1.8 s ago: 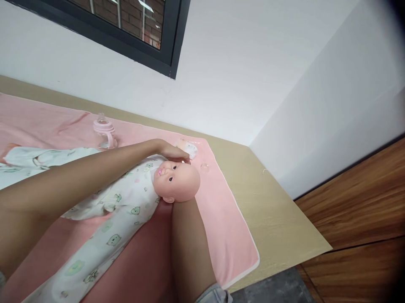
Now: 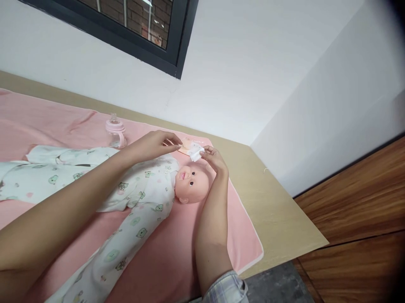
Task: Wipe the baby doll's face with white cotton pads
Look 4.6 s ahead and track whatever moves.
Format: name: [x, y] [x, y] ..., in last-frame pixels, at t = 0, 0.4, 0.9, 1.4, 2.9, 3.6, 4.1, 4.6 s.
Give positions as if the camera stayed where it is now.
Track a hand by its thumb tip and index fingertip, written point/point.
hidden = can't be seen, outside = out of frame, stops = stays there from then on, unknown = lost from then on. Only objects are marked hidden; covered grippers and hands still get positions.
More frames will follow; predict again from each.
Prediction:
white cotton pad: [196, 154] [179, 163] [169, 162] [163, 162] [177, 170] [179, 169] [181, 168] [182, 173]
left hand: [182, 147]/[181, 147] [180, 154]/[186, 141] [171, 163]/[169, 163] [167, 171]/[154, 161] [176, 172]/[177, 173] [179, 167]/[182, 168] [181, 167]/[183, 168] [182, 171]/[184, 174]
right hand: [199, 152]/[201, 151] [180, 158]/[180, 151] [188, 137]/[184, 140] [200, 153]/[195, 152] [196, 157]/[194, 156] stops

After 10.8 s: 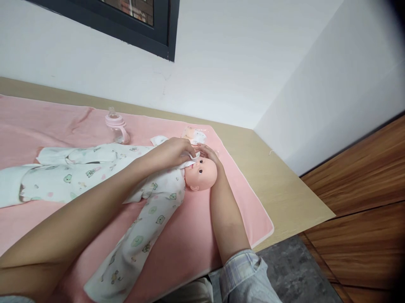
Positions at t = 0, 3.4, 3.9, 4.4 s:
white cotton pad: [194, 160] [195, 145] stops
baby bottle with pink handles: [116, 127] hidden hidden [131, 110]
right hand: [199, 145]/[196, 143] [213, 156]/[217, 146] [213, 152]/[219, 147] unknown

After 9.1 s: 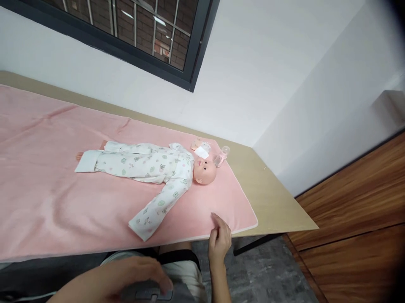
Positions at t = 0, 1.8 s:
right hand: [218, 228]/[214, 216] [218, 150]/[230, 143]

